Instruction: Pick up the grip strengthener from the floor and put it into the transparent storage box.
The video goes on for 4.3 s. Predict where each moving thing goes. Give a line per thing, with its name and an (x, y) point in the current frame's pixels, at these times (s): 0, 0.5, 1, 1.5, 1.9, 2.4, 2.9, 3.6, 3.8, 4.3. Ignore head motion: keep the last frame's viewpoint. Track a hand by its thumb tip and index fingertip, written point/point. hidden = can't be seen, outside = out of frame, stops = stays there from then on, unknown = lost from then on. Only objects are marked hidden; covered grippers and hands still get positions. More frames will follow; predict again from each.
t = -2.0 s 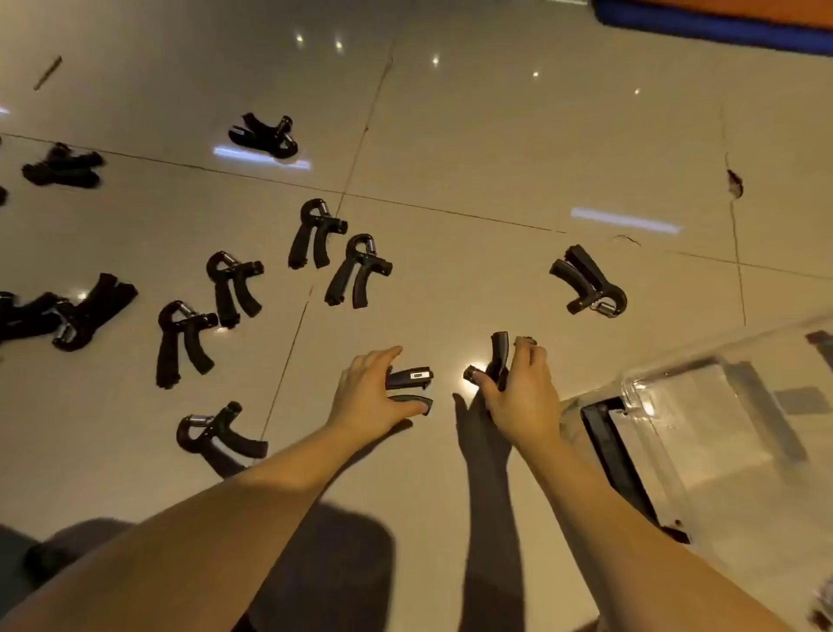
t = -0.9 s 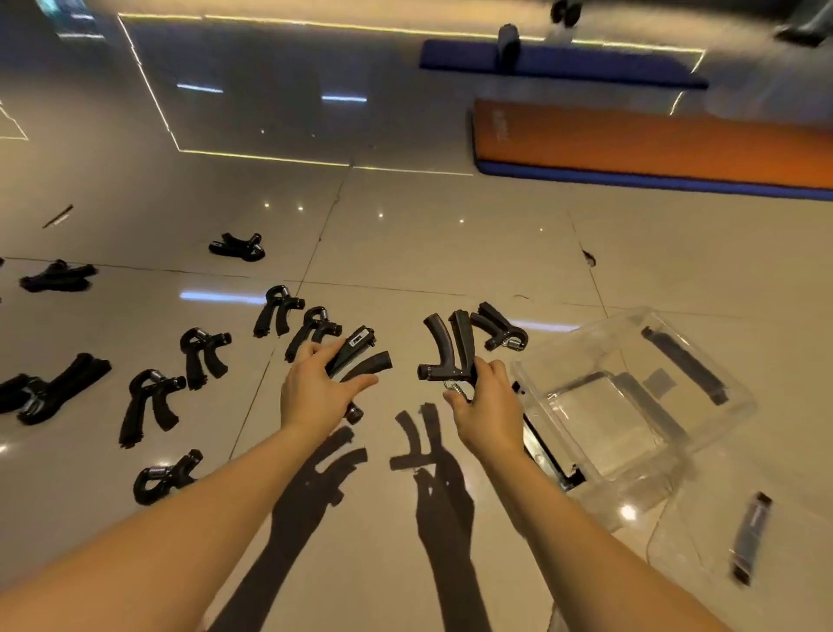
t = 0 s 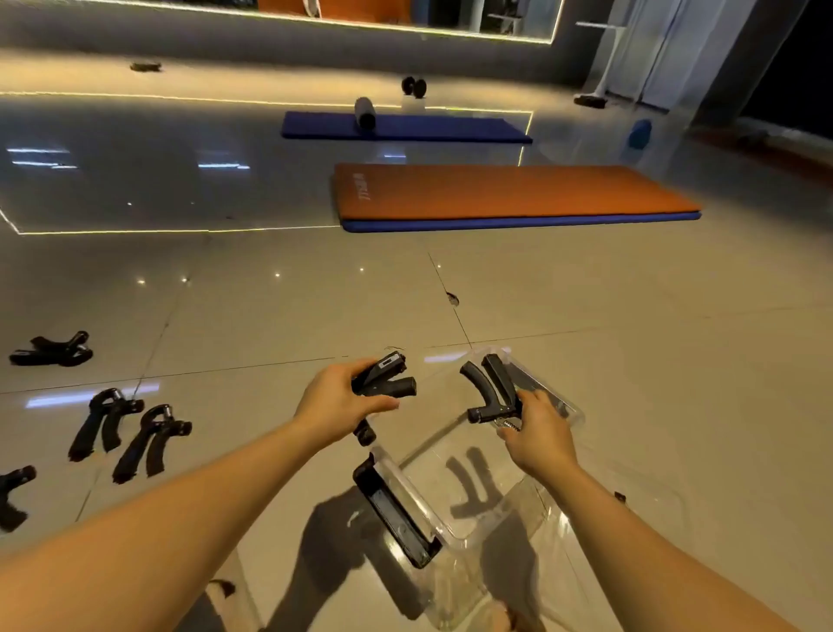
black grip strengthener: (495, 394) (439, 369) (431, 353) (417, 369) (416, 370) (409, 356) (359, 302) stops
black grip strengthener: (379, 388) (371, 427) (366, 358) (365, 333) (368, 335) (366, 334) (378, 338) (418, 315) (410, 313) (404, 328)
left hand: (399, 401)/(384, 363) (391, 452)/(394, 427) (382, 386)/(391, 360) (376, 358)/(387, 333) (380, 365)/(388, 337) (382, 362)/(392, 332) (400, 363)/(418, 332) (409, 335)/(411, 326) (396, 321)/(400, 319) (401, 313)/(406, 319)
right hand: (498, 426)/(508, 404) (462, 417)/(461, 387) (465, 403)/(459, 374) (458, 413)/(443, 392) (432, 414)/(449, 394) (438, 389)/(458, 368) (417, 331)/(417, 336) (459, 350)/(464, 348) (439, 352)/(450, 349) (449, 321)/(451, 323)

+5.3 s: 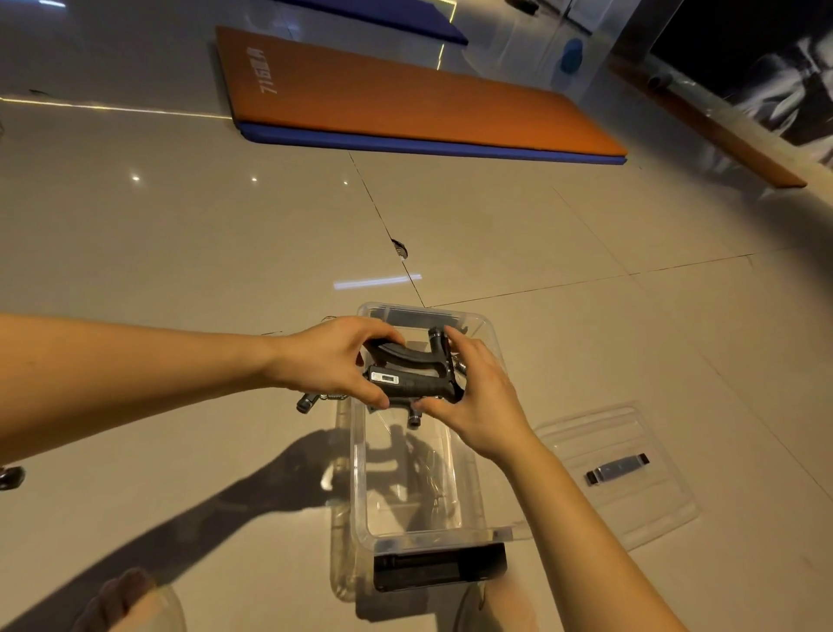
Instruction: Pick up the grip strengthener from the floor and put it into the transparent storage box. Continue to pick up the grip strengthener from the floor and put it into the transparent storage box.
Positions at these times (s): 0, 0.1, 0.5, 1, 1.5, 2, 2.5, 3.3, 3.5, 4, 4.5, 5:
black grip strengthener: (414, 369) (412, 374) (405, 388) (407, 437) (403, 433) (408, 436) (423, 440) stops
black grip strengthener: hidden hidden hidden hidden hidden hidden hidden outside outside (81, 447) (183, 320) (448, 393)
black grip strengthener: (310, 399) (310, 399) (310, 399) (310, 399) (310, 399) (310, 399) (310, 399) (287, 372) (268, 378) (232, 407) (373, 312) (581, 362)
left hand: (392, 399)/(409, 352) (392, 403)/(408, 355) (386, 418)/(406, 360) (367, 405)/(371, 314) (365, 405)/(370, 314) (373, 406)/(372, 317) (342, 364)/(332, 289) (26, 504)/outside (19, 506)/outside (96, 475)/(89, 451) (219, 349)/(217, 307) (407, 413)/(420, 367)
right hand: (412, 400)/(442, 326) (412, 407)/(437, 327) (419, 422)/(420, 369) (419, 465)/(419, 426) (417, 454)/(428, 422) (440, 452)/(432, 428) (404, 358)/(412, 328) (269, 383)/(296, 350) (254, 389)/(282, 361) (218, 406)/(252, 385) (332, 294)/(368, 278) (492, 348)/(512, 322)

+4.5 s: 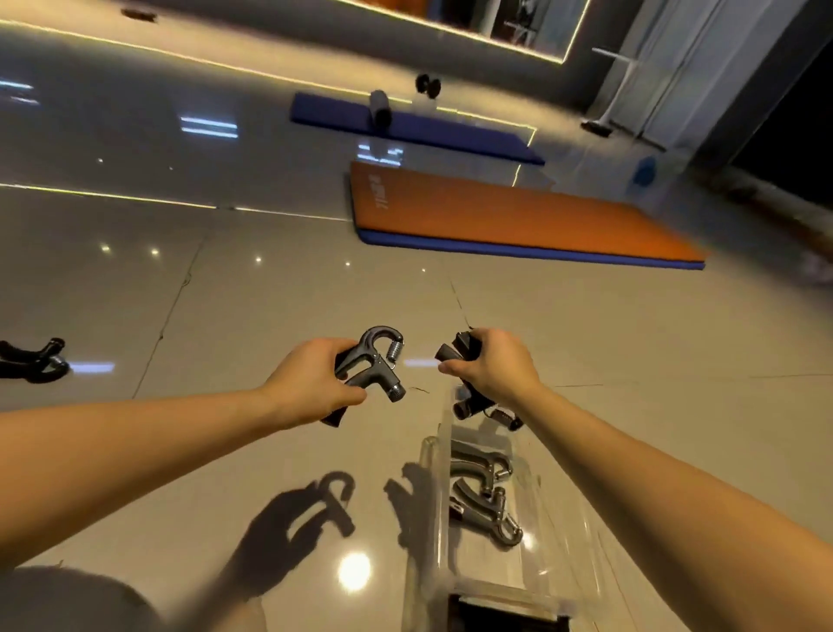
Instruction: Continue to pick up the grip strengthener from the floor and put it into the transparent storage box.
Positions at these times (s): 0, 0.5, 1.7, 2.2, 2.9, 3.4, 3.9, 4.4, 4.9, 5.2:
black grip strengthener: (366, 369) (517, 445) (511, 554) (503, 558) stops
black grip strengthener: (474, 378) (599, 434) (574, 461) (574, 461) (575, 461) (590, 470) (574, 468) (554, 483) (552, 503) (523, 531)
left hand: (363, 393)/(363, 365) (485, 465)/(498, 430) (486, 564)/(500, 544) (484, 558)/(495, 535) (473, 555)/(474, 528) (550, 478)/(543, 427) (545, 477)/(550, 421) (542, 498)/(540, 441) (528, 511)/(529, 466) (501, 539)/(501, 502)
right hand: (436, 365)/(461, 355) (558, 423)/(576, 404) (548, 458)/(557, 428) (548, 459)/(556, 425) (546, 461)/(554, 429) (561, 471)/(564, 424) (555, 478)/(554, 435) (570, 475)/(560, 473) (562, 478)/(559, 481) (556, 471)/(562, 427)

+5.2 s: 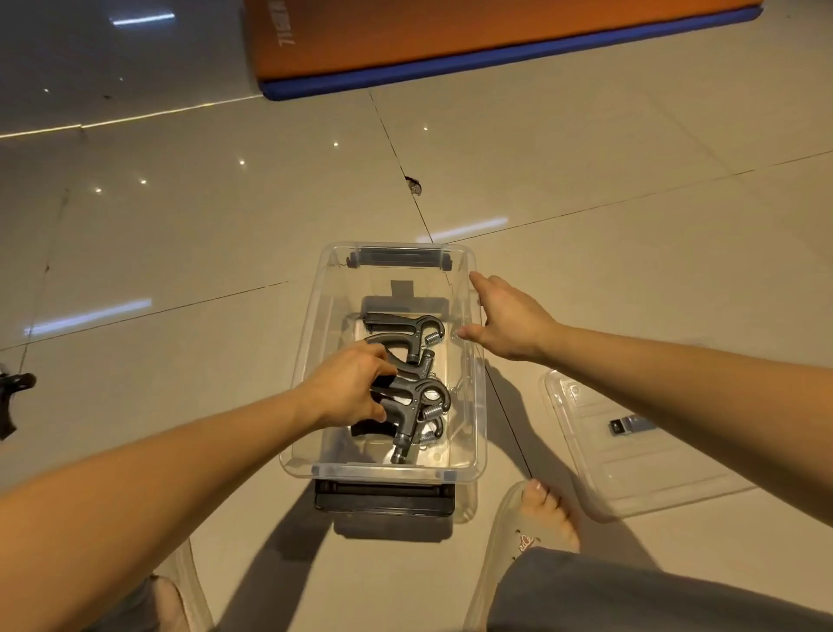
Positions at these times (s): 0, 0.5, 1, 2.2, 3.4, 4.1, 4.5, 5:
black grip strengthener: hidden hidden hidden hidden outside outside outside (93, 242)
black grip strengthener: hidden hidden hidden hidden outside (13, 371) outside (273, 211)
left hand: (394, 414)/(400, 374) (399, 419)/(398, 397) (397, 418)/(397, 402) outside outside outside outside (114, 304)/(84, 199)
right hand: (454, 331)/(467, 277) (453, 322)/(464, 260) (456, 327)/(467, 259) (32, 392)/(53, 303) outside (35, 395)/(3, 350) (9, 289)/outside (305, 261)/(258, 134)

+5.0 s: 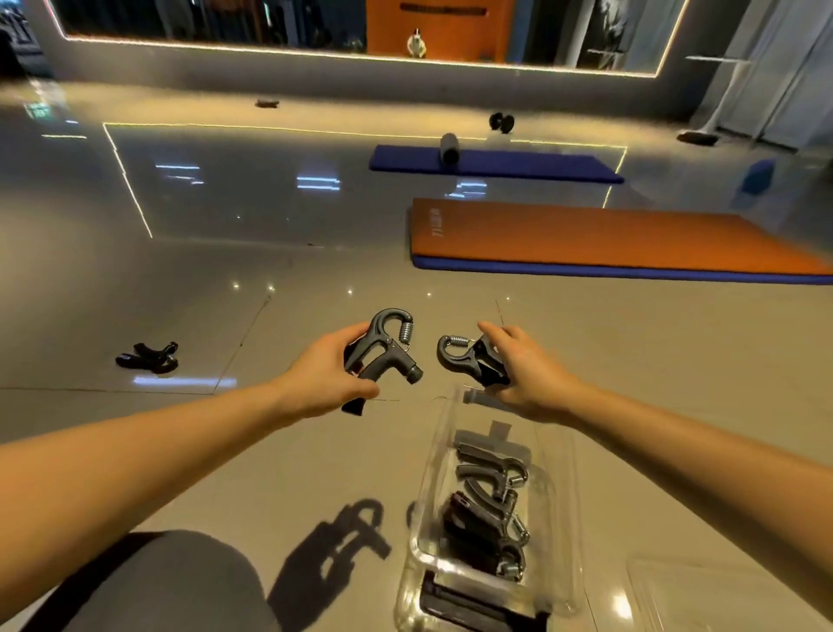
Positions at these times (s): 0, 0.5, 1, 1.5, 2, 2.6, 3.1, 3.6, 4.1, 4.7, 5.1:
black grip strengthener: (381, 353) (477, 386) (504, 423) (512, 440) (502, 463) (504, 473) (501, 470) (498, 467) stops
black grip strengthener: (475, 360) (575, 407) (581, 412) (573, 402) (570, 401) (566, 403) (566, 403) (566, 403) (567, 386) (552, 379) (549, 390)
left hand: (380, 389)/(383, 330) (462, 414)/(467, 354) (485, 441)/(492, 405) (494, 446)/(507, 424) (484, 468)/(492, 448) (487, 474)/(501, 446) (483, 473)/(484, 443) (480, 469)/(477, 439) (533, 385)/(514, 363) (533, 377)/(538, 357) (543, 408)/(548, 388)
right hand: (487, 394)/(480, 318) (572, 436)/(569, 364) (579, 440)/(584, 387) (567, 430)/(574, 383) (563, 428)/(571, 383) (561, 429)/(565, 385) (560, 428)/(565, 386) (561, 429)/(565, 387) (558, 414)/(569, 366) (573, 362)/(567, 378) (556, 377)/(553, 388)

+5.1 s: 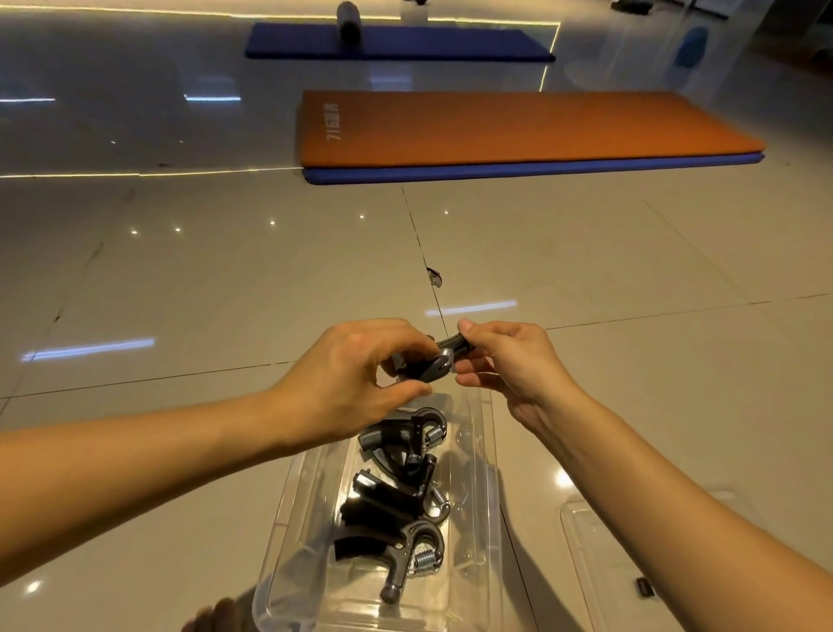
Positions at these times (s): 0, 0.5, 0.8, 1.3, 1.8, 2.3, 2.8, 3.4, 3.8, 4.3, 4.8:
black grip strengthener: (432, 361) (433, 389) (434, 418) (419, 472) (414, 485) (412, 487) (401, 499) hidden hidden hidden hidden
left hand: (429, 387)/(439, 350) (410, 406)/(436, 334) (408, 435)/(425, 376) (399, 484)/(409, 434) (389, 497)/(403, 458) (382, 488)/(401, 462) (360, 440)/(369, 385) unknown
right hand: (458, 325)/(455, 340) (467, 344)/(455, 340) (456, 365)/(447, 360) (470, 403)/(481, 360) (470, 403)/(482, 360) (470, 404)/(484, 360) (435, 399)/(449, 361) unknown

